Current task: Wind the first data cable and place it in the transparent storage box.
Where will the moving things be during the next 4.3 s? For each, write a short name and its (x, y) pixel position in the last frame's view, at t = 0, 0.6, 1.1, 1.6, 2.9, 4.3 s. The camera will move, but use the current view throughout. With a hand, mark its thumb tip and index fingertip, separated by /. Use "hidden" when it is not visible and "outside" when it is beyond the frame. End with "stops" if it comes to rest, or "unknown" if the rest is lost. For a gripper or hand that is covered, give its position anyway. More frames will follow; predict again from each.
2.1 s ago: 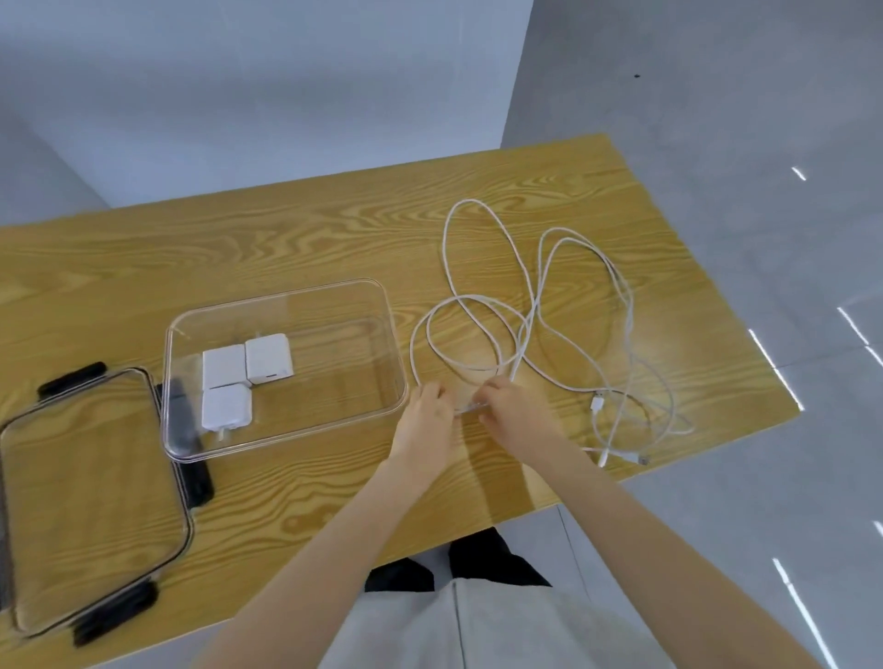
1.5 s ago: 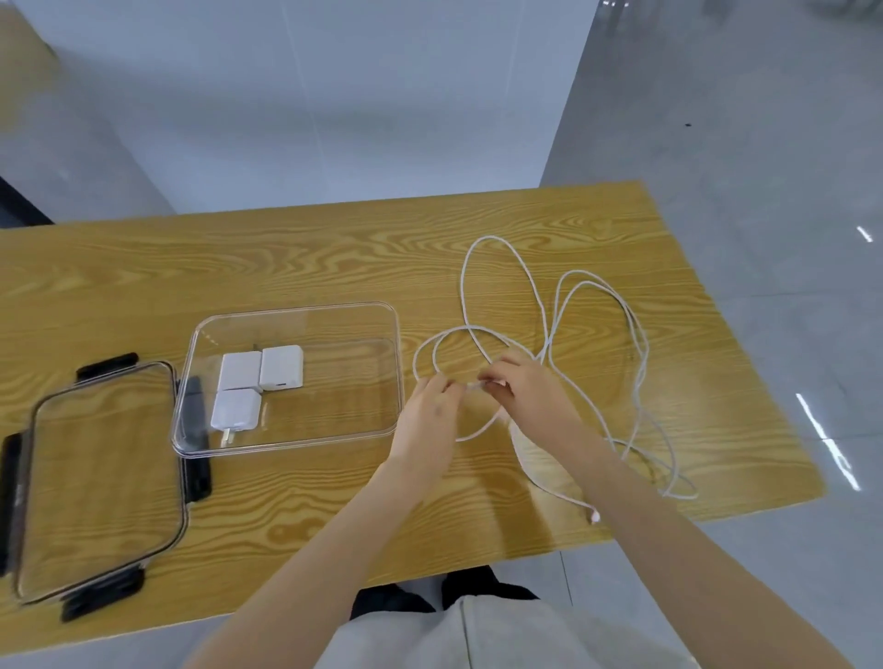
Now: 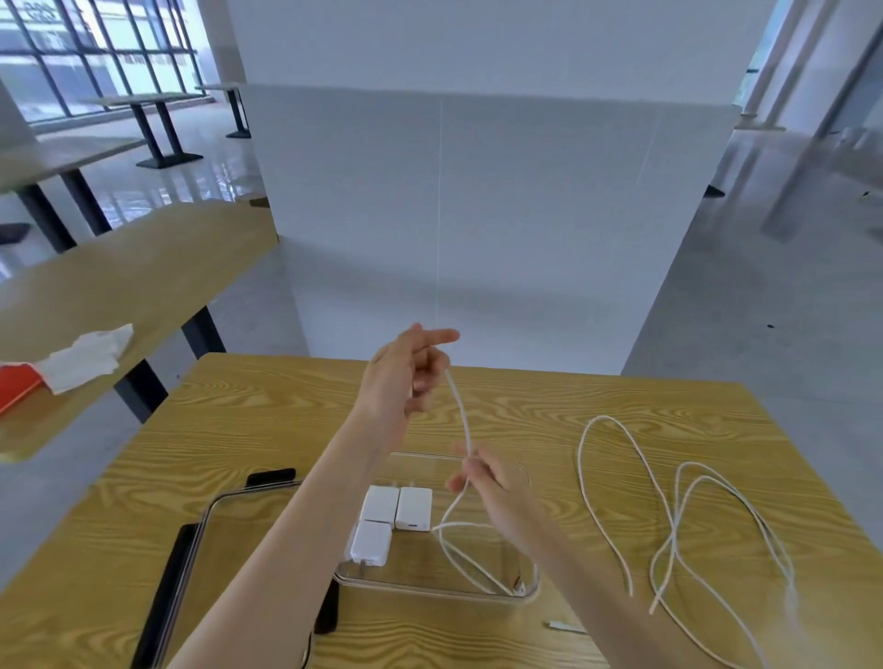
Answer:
white data cable (first): (462, 503) (494, 478) (479, 513) (472, 492) (468, 493) (450, 462)
left hand: (424, 326)/(460, 336) (472, 388)/(499, 392) (482, 402)/(476, 443) (468, 374)/(472, 391) (423, 352)/(433, 358) (447, 382)/(457, 413)
right hand: (463, 460)/(444, 466) (468, 430)/(464, 437) (476, 399)/(473, 433) (490, 395)/(474, 420) (459, 448)/(439, 457) (451, 478)/(442, 488)

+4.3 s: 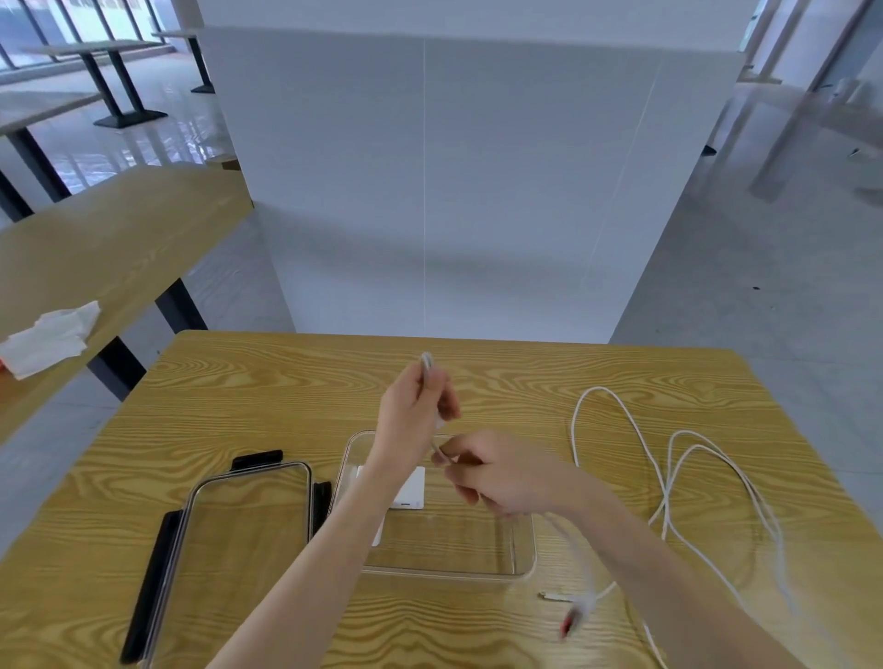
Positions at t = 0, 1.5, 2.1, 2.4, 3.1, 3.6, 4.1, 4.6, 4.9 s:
white data cable (first): (444, 448) (460, 420) (471, 431) (473, 435) (455, 429) (446, 422) (446, 409) (460, 407) (467, 412)
left hand: (438, 363)/(450, 395) (424, 388)/(438, 412) (438, 406)/(458, 434) (449, 405)/(470, 432) (425, 402)/(454, 425) (414, 396)/(442, 419) (414, 394)/(434, 405) (425, 407)/(456, 418) (430, 414)/(461, 422)
right hand: (445, 464)/(436, 475) (484, 433)/(478, 455) (503, 418)/(490, 416) (475, 441)/(467, 440) (459, 476)/(455, 433) (447, 471)/(448, 437) (493, 440)/(494, 439) (473, 422)/(469, 416) (466, 431)/(475, 421)

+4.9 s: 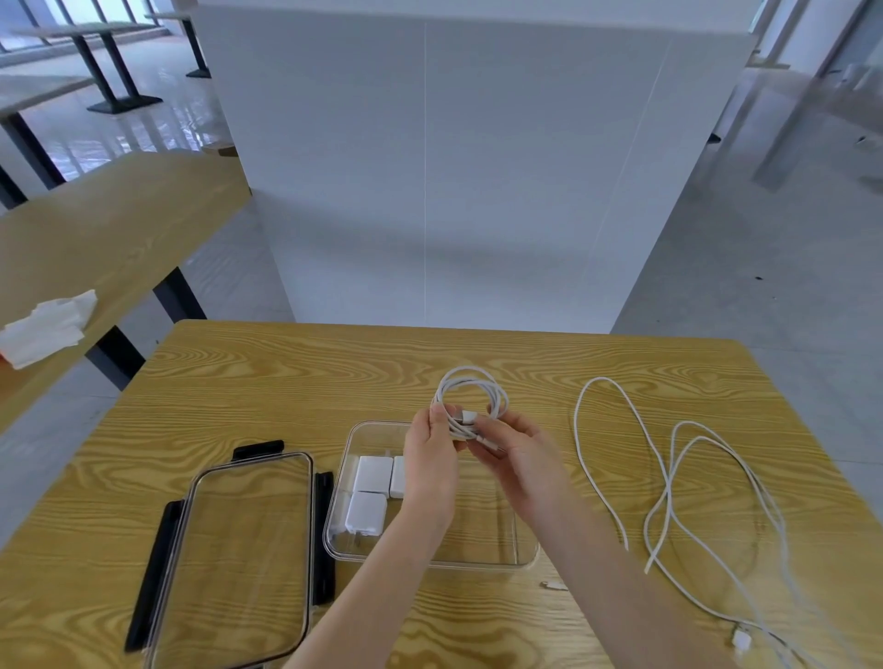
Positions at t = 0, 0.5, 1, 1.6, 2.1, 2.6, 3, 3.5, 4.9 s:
white data cable (first): (470, 403) (475, 400) (475, 400) (493, 407) (479, 410) (482, 409) (476, 406) (476, 402) (490, 465)
left hand: (433, 405)/(465, 413) (444, 410)/(444, 394) (473, 410)/(478, 420) (474, 432)/(475, 446) (456, 419)/(455, 394) (438, 405)/(446, 407) (443, 392)/(445, 392) (462, 402)/(452, 384) (465, 457)/(477, 463)
right hand: (469, 422)/(479, 412) (474, 414)/(482, 407) (478, 418)/(484, 409) (510, 410)/(513, 402) (492, 414)/(495, 399) (498, 416)/(504, 399) (491, 420)/(496, 403) (488, 415)/(494, 401) (502, 465)/(503, 463)

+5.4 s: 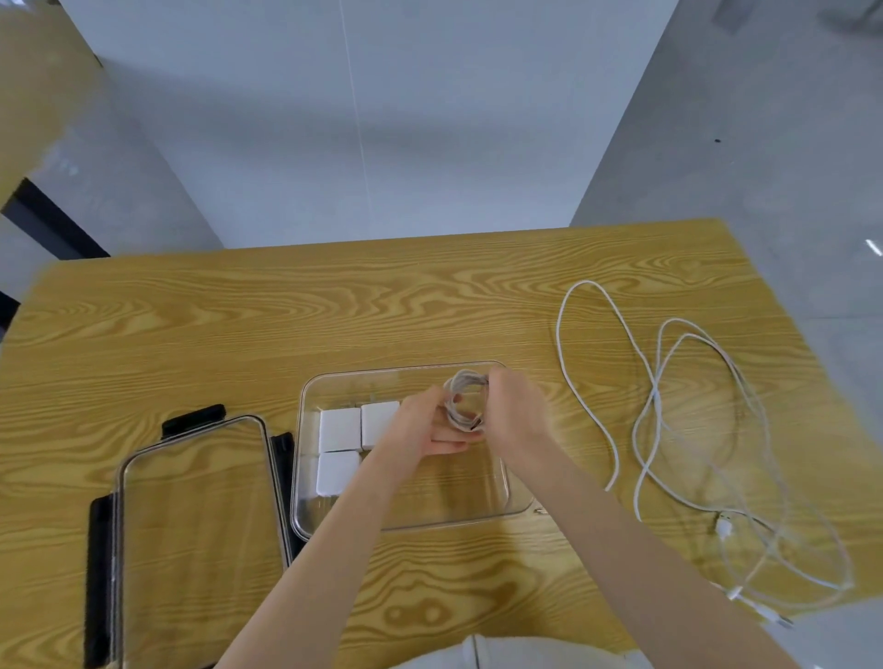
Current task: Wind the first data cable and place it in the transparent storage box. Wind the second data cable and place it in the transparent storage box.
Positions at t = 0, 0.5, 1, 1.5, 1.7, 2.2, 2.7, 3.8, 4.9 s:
white data cable (first): (466, 401) (452, 415) (458, 417) stops
white data cable (second): (629, 378) (629, 378) (629, 378) (629, 378) (620, 385) (615, 383) (629, 353) (496, 347) (539, 316)
left hand: (450, 399)/(467, 404) (436, 405)/(438, 415) (435, 411)/(438, 384) (618, 461)/(617, 447) (604, 485)/(593, 459) (606, 467)/(604, 468) (616, 370)/(644, 374) (480, 271)/(508, 272) (498, 277)/(526, 285)
right hand: (502, 390)/(493, 401) (489, 423)/(477, 428) (482, 401)/(469, 380) (706, 431)/(691, 421) (691, 459)/(678, 443) (647, 459)/(649, 447) (716, 345)/(722, 352) (528, 353)/(524, 395) (562, 320)/(539, 340)

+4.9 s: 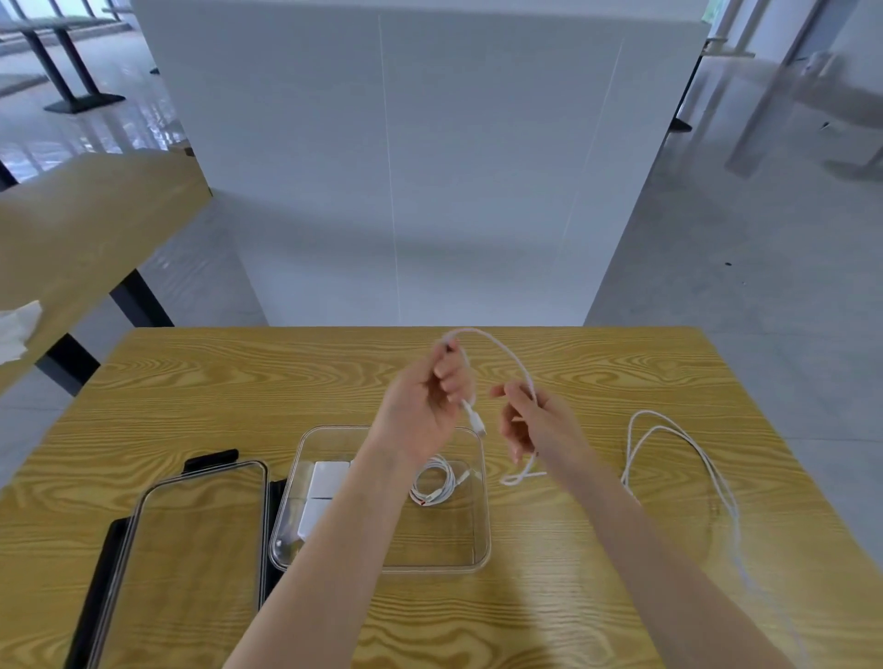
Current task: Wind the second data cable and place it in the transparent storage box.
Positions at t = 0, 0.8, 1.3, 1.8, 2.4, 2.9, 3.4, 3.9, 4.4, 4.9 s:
white data cable (second): (504, 389) (468, 407) (492, 407) (451, 403) (489, 416) (442, 391) (472, 424) (463, 423) stops
left hand: (447, 344)/(461, 349) (467, 386)/(480, 407) (476, 358)/(491, 367) (436, 359)/(460, 367) (487, 383)/(495, 425) (400, 344)/(412, 344) (475, 411)/(479, 441) (456, 383)/(439, 419) (419, 368)/(429, 418) (433, 381)/(440, 422)
right hand: (505, 385)/(487, 400) (467, 413)/(460, 423) (501, 375)/(482, 369) (466, 440)/(463, 457) (476, 395)/(494, 395) (457, 437)/(455, 451) (482, 442)/(485, 450) (503, 374)/(486, 370) (467, 415)/(462, 412) (463, 426)/(465, 404)

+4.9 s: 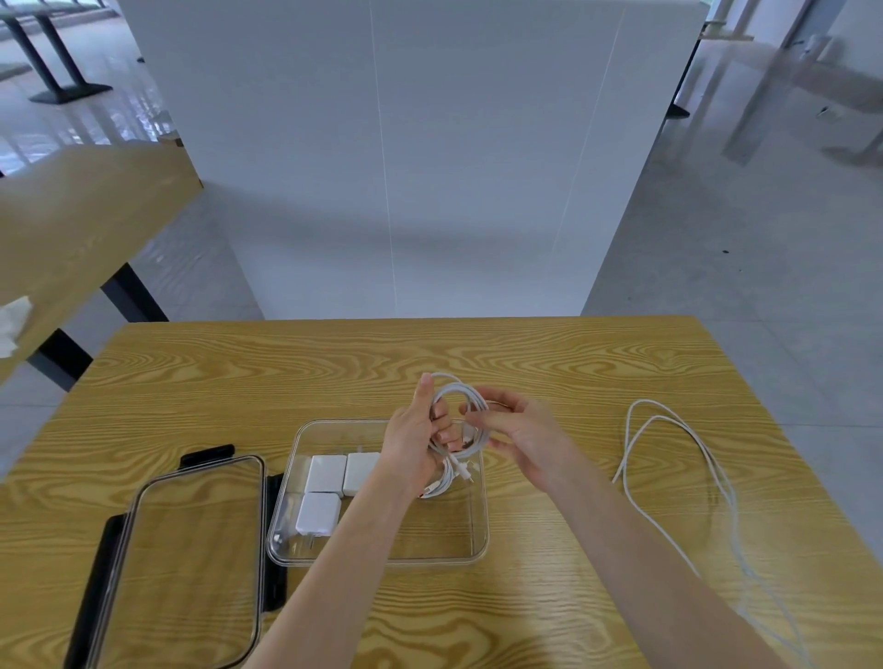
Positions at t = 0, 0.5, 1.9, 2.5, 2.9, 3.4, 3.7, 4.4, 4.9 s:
white data cable (second): (457, 418) (452, 417) (468, 398) (462, 400) (451, 402) (407, 458) (370, 519) (366, 519) (380, 522)
left hand: (430, 374)/(437, 415) (432, 379)/(439, 418) (442, 378)/(462, 392) (438, 371)/(449, 411) (428, 380)/(439, 410) (396, 440)/(402, 457) (347, 515)/(345, 525) (348, 504)/(357, 506) (548, 460)/(534, 420)
right hand: (460, 419)/(462, 397) (457, 428)/(457, 391) (496, 397)/(480, 399) (483, 406)/(474, 404) (463, 409)/(466, 422) (435, 461)/(434, 474) (394, 514)/(404, 527) (411, 511)/(396, 510) (573, 452)/(574, 418)

